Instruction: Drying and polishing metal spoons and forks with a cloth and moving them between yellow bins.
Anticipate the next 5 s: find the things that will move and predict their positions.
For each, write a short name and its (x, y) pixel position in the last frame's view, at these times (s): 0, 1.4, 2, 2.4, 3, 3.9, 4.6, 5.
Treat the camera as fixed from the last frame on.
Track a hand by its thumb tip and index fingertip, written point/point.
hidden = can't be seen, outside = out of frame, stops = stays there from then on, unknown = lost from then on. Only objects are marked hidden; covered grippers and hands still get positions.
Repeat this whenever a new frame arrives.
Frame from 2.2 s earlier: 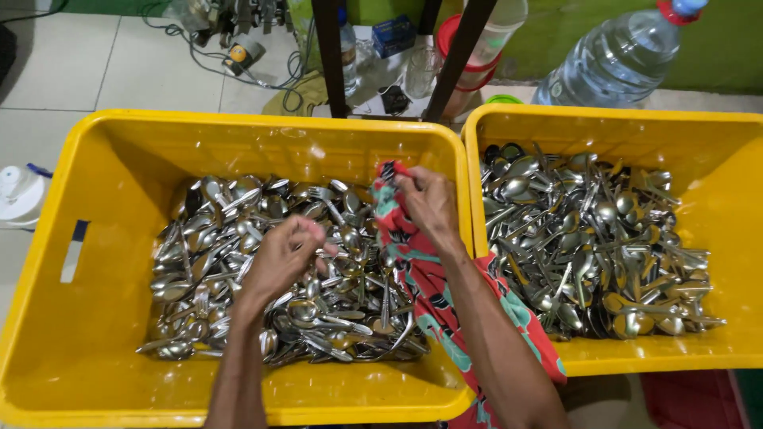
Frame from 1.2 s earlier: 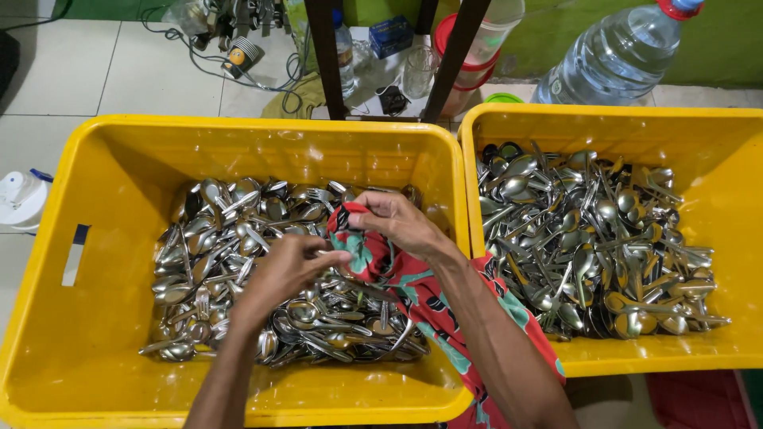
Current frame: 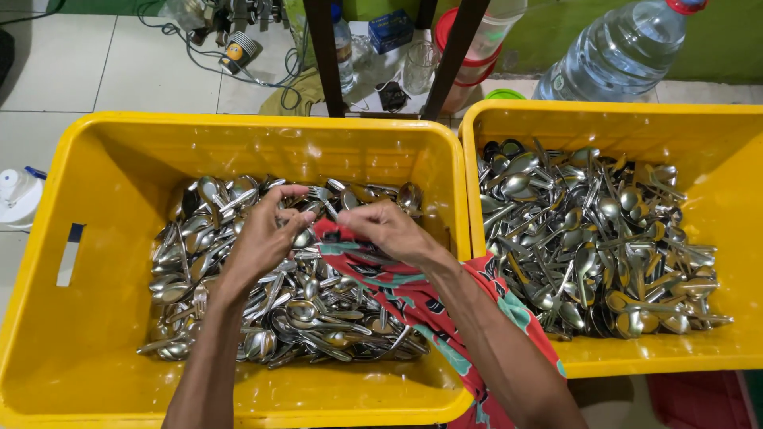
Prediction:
red and teal patterned cloth: (427, 300) (432, 309) (433, 304) (468, 300) (436, 316) (445, 306) (450, 323) (463, 325)
long-handled metal spoon: (346, 248) (380, 202) (398, 158) (359, 233) (384, 211) (325, 192) (349, 227) (511, 186)
left hand: (310, 216)/(305, 193) (378, 227)/(389, 250) (358, 241)/(373, 252) (334, 229)/(345, 236) (380, 237)/(385, 226) (320, 215)/(337, 213) (330, 243)/(335, 237) (414, 195)/(365, 148)
right hand: (352, 227)/(344, 234) (376, 177)/(375, 201) (417, 164)/(410, 147) (357, 270)/(349, 258) (378, 204)/(390, 217) (394, 206)/(390, 174) (379, 213)/(374, 206) (413, 187)/(395, 172)

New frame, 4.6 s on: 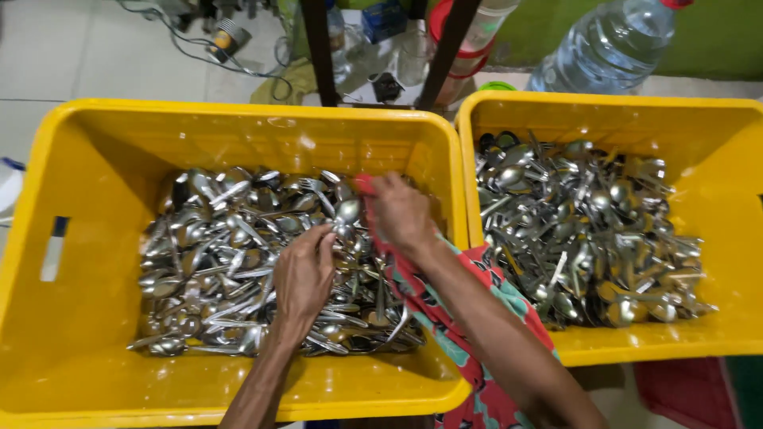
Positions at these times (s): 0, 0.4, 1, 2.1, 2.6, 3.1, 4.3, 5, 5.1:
red and teal patterned cloth: (444, 316) (457, 318) (429, 292) (425, 283) (434, 308) (449, 317) (440, 309) (457, 298) (448, 309)
long-handled metal spoon: (342, 220) (507, 178) hidden hidden hidden hidden hidden hidden hidden
left hand: (323, 236)/(328, 230) (410, 187)/(360, 139) (318, 181)/(318, 167) (264, 204)/(260, 201) (321, 212)/(329, 230) (333, 219)/(348, 231) (335, 219)/(349, 235) (325, 212)/(341, 218) (324, 212)/(340, 219)
right hand: (372, 206)/(367, 199) (406, 179)/(388, 164) (384, 174)/(382, 176) (393, 159)/(390, 168) (369, 187)/(367, 173) (345, 209)/(344, 205) (366, 178)/(368, 177) (347, 201)/(336, 186) (353, 190)/(344, 178)

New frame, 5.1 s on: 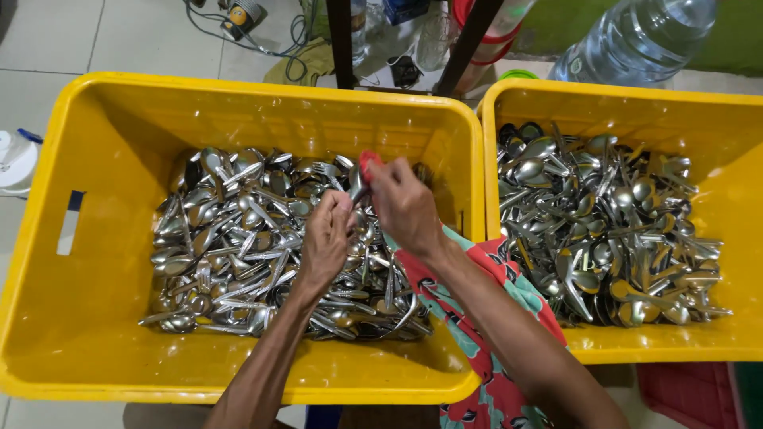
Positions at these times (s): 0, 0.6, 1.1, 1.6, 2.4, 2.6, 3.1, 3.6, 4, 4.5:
red and teal patterned cloth: (465, 307) (466, 308) (439, 290) (438, 288) (453, 307) (475, 300) (455, 311) (467, 308) (468, 303) (456, 308)
short metal soup spoon: (356, 188) (360, 196) (358, 194) (356, 165) (355, 205) (356, 185) (366, 207) (349, 191) (356, 197) (353, 212)
left hand: (343, 203)/(358, 212) (353, 215)/(362, 221) (323, 197)/(336, 198) (373, 209)/(376, 229) (340, 202)/(355, 210) (349, 206)/(359, 215) (357, 215)/(359, 214) (347, 218)/(337, 194) (352, 221)/(343, 197) (351, 227)/(347, 198)
right hand: (373, 182)/(364, 169) (366, 197)/(359, 190) (391, 180)/(386, 169) (379, 175)/(380, 163) (369, 181)/(358, 165) (359, 194)/(348, 183) (385, 176)/(377, 165) (366, 199)/(361, 194) (363, 195)/(365, 197) (369, 193)/(368, 192)

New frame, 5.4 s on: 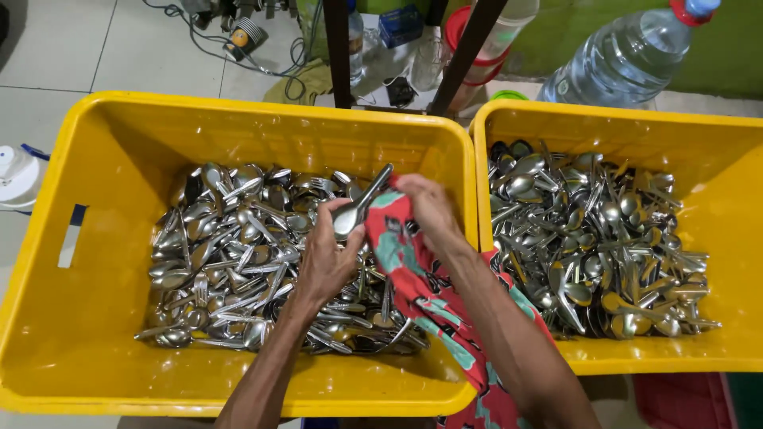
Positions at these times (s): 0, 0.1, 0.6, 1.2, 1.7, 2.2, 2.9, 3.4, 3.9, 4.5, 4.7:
red and teal patterned cloth: (432, 292) (430, 291) (472, 303) (482, 295) (478, 303) (478, 301) (477, 299) (423, 290) (413, 288) (423, 295) (430, 294)
short metal soup spoon: (360, 204) (361, 209) (341, 214) (318, 217) (312, 227) (345, 228) (259, 202) (655, 188) hidden hidden hidden
left hand: (355, 228)/(349, 204) (359, 232)/(355, 208) (330, 221)/(340, 205) (303, 224)/(314, 216) (268, 192)/(293, 190) (331, 209)/(355, 220) (225, 188)/(252, 178) (346, 211)/(337, 200) (344, 226)/(346, 210) (331, 213)/(328, 213) (359, 223)/(359, 221)
right hand: (401, 183)/(393, 181) (396, 187)/(391, 179) (364, 212)/(348, 192) (351, 224)/(334, 208) (341, 242)/(333, 237) (352, 214)/(345, 212) (337, 277)/(331, 269) (353, 216)/(358, 215) (369, 199)/(365, 206) (387, 199)/(375, 193) (373, 212)/(369, 203)

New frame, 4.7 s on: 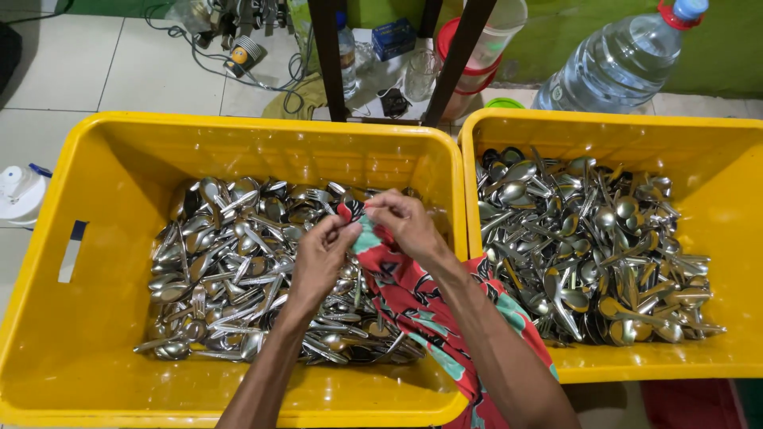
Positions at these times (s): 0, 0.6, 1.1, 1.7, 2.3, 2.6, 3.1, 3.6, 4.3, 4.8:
red and teal patterned cloth: (423, 298) (427, 288) (432, 275) (431, 263) (438, 308) (455, 306) (443, 319) (412, 291) (422, 301) (429, 308)
long-handled metal spoon: hidden hidden hidden hidden (339, 194) (359, 190) (332, 204) (354, 208) (349, 239) (361, 255)
left hand: (352, 229)/(353, 226) (396, 258)/(399, 261) (343, 229)/(341, 230) (344, 200)/(339, 201) (300, 205)/(305, 213) (317, 208)/(323, 215) (295, 211)/(303, 215) (309, 214)/(314, 219) (305, 228)/(313, 231) (325, 237)/(326, 240)
right hand: (366, 218)/(363, 209) (398, 179)/(396, 177) (462, 145)/(428, 158) (441, 146)/(411, 175) (389, 177)/(386, 164) (343, 202)/(338, 188) (380, 175)/(376, 163) (379, 198)/(367, 196) (356, 225)/(348, 216) (345, 251)/(345, 248)

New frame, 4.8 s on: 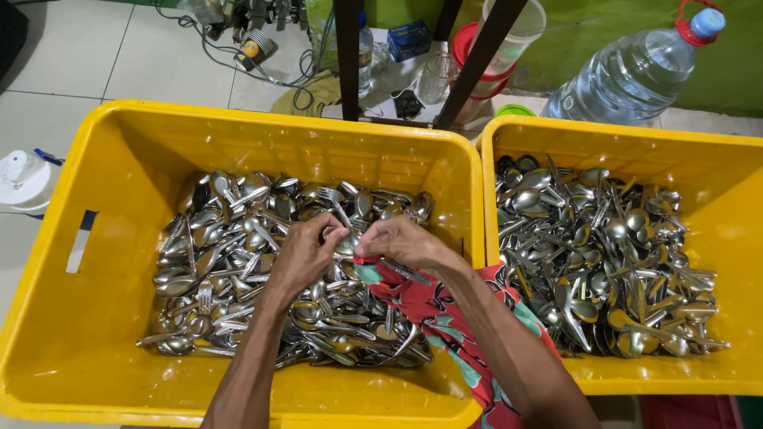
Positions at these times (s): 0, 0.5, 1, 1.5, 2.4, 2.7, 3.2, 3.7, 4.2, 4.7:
red and teal patterned cloth: (444, 312) (442, 313) (435, 306) (439, 315) (457, 323) (455, 320) (461, 324) (452, 322) stops
long-handled metal spoon: (376, 256) (341, 245) (360, 180) (323, 200) (372, 215) (375, 216) (374, 215) (373, 210) (368, 203) (369, 214)
left hand: (341, 237)/(341, 240) (305, 224)/(308, 229) (383, 255)/(381, 271) (324, 197)/(345, 195) (358, 225)/(375, 239) (362, 228)/(377, 244) (358, 228)/(374, 243) stops
right hand: (360, 251)/(359, 248) (363, 258)/(359, 260) (380, 211)/(376, 209) (370, 230)/(361, 236) (380, 201)/(382, 204) (388, 200)/(390, 204) (380, 204)/(385, 207) (393, 191)/(398, 195) (372, 207)/(363, 198) (385, 195)/(378, 189)

